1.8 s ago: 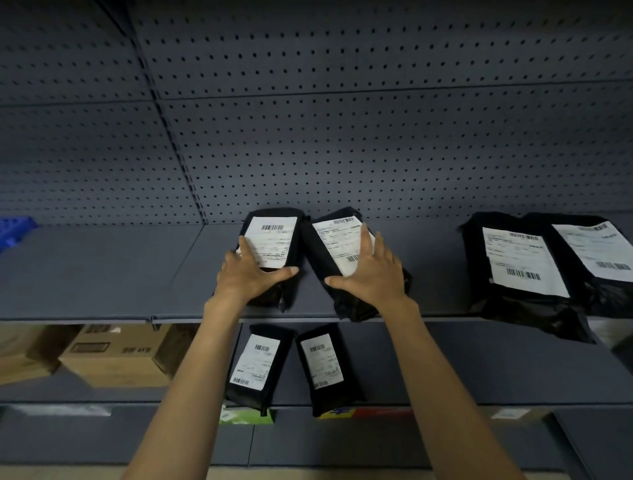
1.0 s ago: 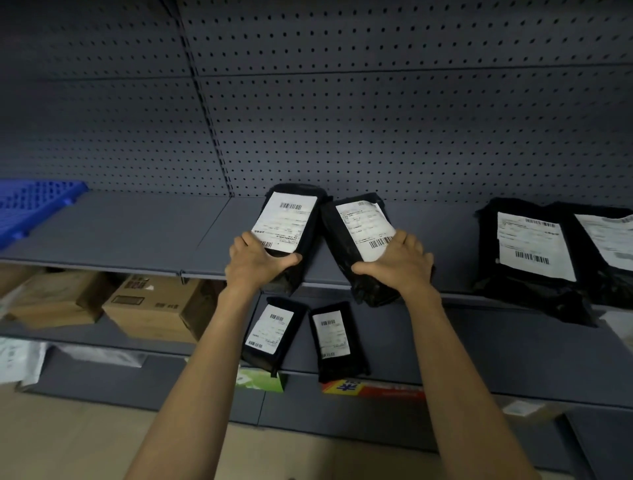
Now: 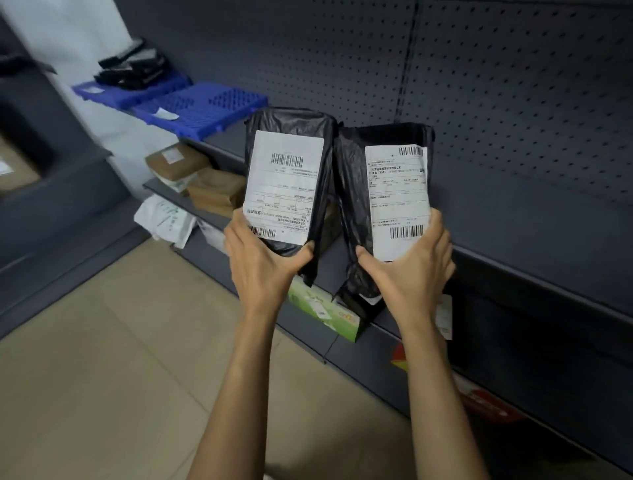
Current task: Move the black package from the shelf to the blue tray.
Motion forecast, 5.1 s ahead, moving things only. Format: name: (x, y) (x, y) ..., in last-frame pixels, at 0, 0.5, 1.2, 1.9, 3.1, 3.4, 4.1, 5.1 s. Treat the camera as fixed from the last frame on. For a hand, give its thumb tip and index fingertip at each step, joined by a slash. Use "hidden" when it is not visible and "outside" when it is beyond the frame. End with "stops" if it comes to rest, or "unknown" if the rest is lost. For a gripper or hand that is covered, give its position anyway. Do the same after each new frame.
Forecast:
black package with white label: (287, 186) (69, 153) (87, 63) (174, 80) hidden hidden hidden hidden
black package with white label: (388, 203) (175, 153) (163, 65) (222, 91) stops
left hand: (313, 243)/(249, 209) (106, 198)/(34, 180) (114, 96)/(68, 82) (175, 87)/(156, 80) (237, 177)/(257, 145) (297, 308)/(337, 275) outside outside
right hand: (357, 249)/(431, 209) (143, 194)/(201, 151) (143, 92)/(182, 56) (197, 92)/(235, 78) (247, 209)/(276, 204) (295, 385)/(342, 397) outside outside

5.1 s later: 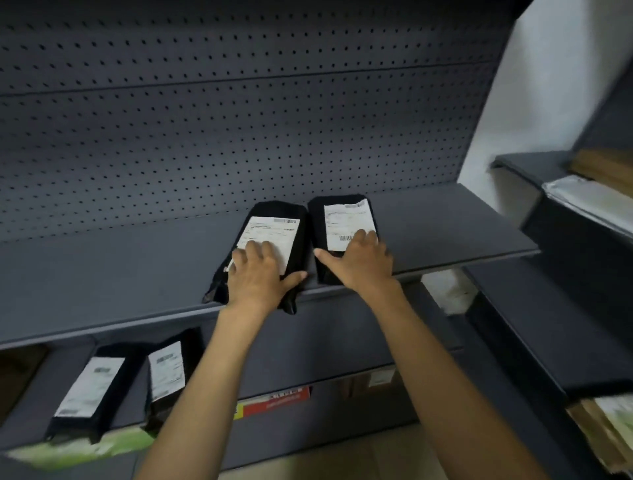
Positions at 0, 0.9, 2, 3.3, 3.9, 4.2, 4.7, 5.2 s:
black package with white label: (263, 249) (256, 255) outside outside outside outside outside hidden
black package with white label: (345, 234) (349, 250) outside outside outside outside outside outside
left hand: (307, 271)/(265, 240) (277, 303)/(212, 272) outside unknown
right hand: (316, 250)/(364, 230) (327, 287)/(374, 235) outside outside outside outside outside outside

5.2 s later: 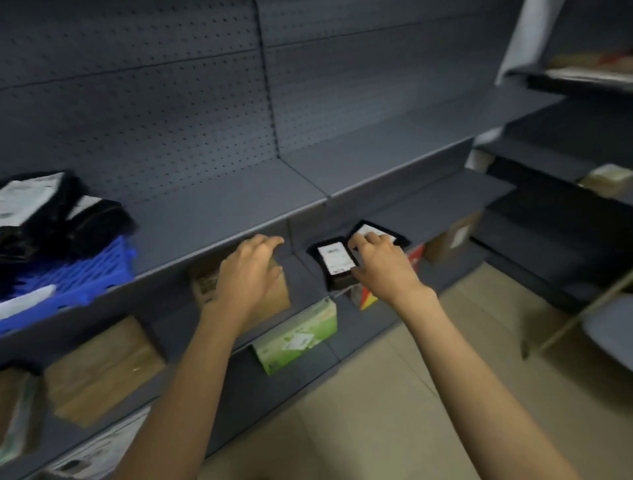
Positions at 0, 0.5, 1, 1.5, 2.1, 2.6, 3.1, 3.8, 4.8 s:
black package with white label: (334, 260) (334, 260) (334, 260) (334, 260) (336, 263) (349, 274) (369, 290) (250, 382) outside
black package with white label: (377, 236) (377, 236) (377, 236) (377, 236) (375, 239) (386, 251) (399, 246) (297, 242) outside
left hand: (279, 266)/(280, 236) (406, 283)/(405, 264) (401, 267)/(395, 253) (380, 259)/(374, 252) (359, 263)/(328, 260) (373, 277)/(341, 278) (409, 289)/(375, 300) (338, 343)/(298, 432) outside
right hand: (353, 267)/(354, 243) (470, 290)/(469, 267) (448, 271)/(442, 257) (418, 259)/(409, 246) (377, 251)/(384, 228) (396, 264)/(400, 243) (425, 260)/(413, 231) (346, 280)/(305, 209) outside

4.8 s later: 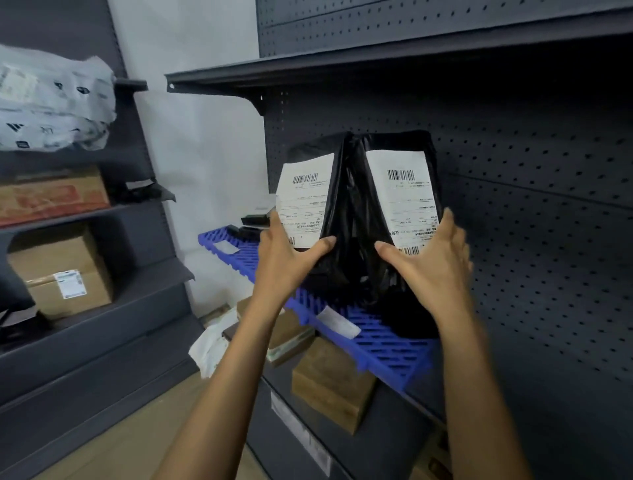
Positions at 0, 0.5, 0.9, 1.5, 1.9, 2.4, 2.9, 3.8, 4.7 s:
black package with white label: (312, 203) (345, 208) (347, 209) (343, 209) (342, 208) (333, 207) (335, 212) (351, 214) (353, 213)
black package with white label: (401, 203) (413, 220) (405, 224) (404, 241) (404, 241) (404, 241) (404, 241) (404, 241) (399, 238)
left hand: (333, 238)/(286, 208) (356, 213)/(331, 188) (342, 212)/(344, 194) (327, 221)/(341, 200) (314, 229)/(319, 196) (309, 234)/(306, 196) (318, 274)/(304, 216) (317, 261)/(316, 228) (362, 253)/(381, 229)
right hand: (376, 241)/(449, 204) (390, 232)/(440, 210) (380, 226)/(416, 214) (325, 229)/(340, 198) (318, 250)/(336, 206) (337, 249)/(329, 199) (323, 251)/(327, 200) (335, 262)/(334, 205) (393, 239)/(417, 224)

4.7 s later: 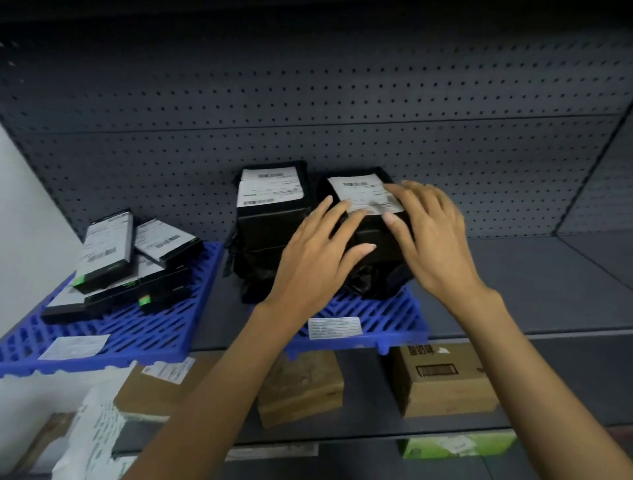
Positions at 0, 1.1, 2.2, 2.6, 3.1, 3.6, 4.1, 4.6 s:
black package with white label: (378, 265) (378, 265) (399, 253) (454, 260) (461, 273) (448, 268) (435, 258) (421, 258)
black package with white label: (364, 208) (369, 205) (386, 204) (404, 206) (413, 215) (395, 214) (382, 206) (374, 205)
left hand: (367, 242)/(357, 206) (386, 239)/(371, 199) (430, 273)/(392, 246) (465, 270)/(421, 228) (461, 271)/(432, 226) (427, 270)/(435, 219) (409, 276)/(418, 223) (386, 283)/(411, 228)
right hand: (391, 211)/(393, 185) (407, 221)/(397, 201) (453, 214)/(444, 194) (454, 221)/(448, 198) (471, 254)/(464, 223) (440, 262)/(445, 208) (425, 262)/(442, 197) (420, 257)/(444, 197)

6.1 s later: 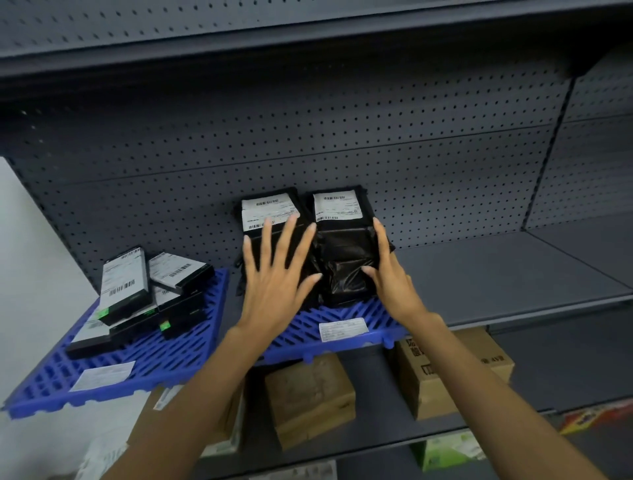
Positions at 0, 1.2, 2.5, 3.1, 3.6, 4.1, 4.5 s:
black package with white label: (273, 220) (286, 221) (296, 219) stops
black package with white label: (341, 220) (346, 216) (302, 213) stops
slim black box with green sticker: (124, 284) (124, 284) (123, 279) (109, 285) (118, 295) (125, 293) (113, 296)
slim black box with white label: (179, 271) (179, 271) (166, 269) (161, 276) (161, 276) (166, 279) (157, 283)
left hand: (318, 271)/(305, 227) (319, 272)/(288, 229) (148, 303)/(128, 277) (122, 305)/(112, 288) (121, 315)/(114, 296) (127, 332)/(125, 292) (103, 344)/(82, 294)
right hand: (364, 263)/(377, 219) (338, 256)/(338, 224) (170, 292)/(171, 265) (156, 306)/(158, 277) (148, 306)/(155, 273) (168, 318)/(153, 279) (178, 341)/(149, 285)

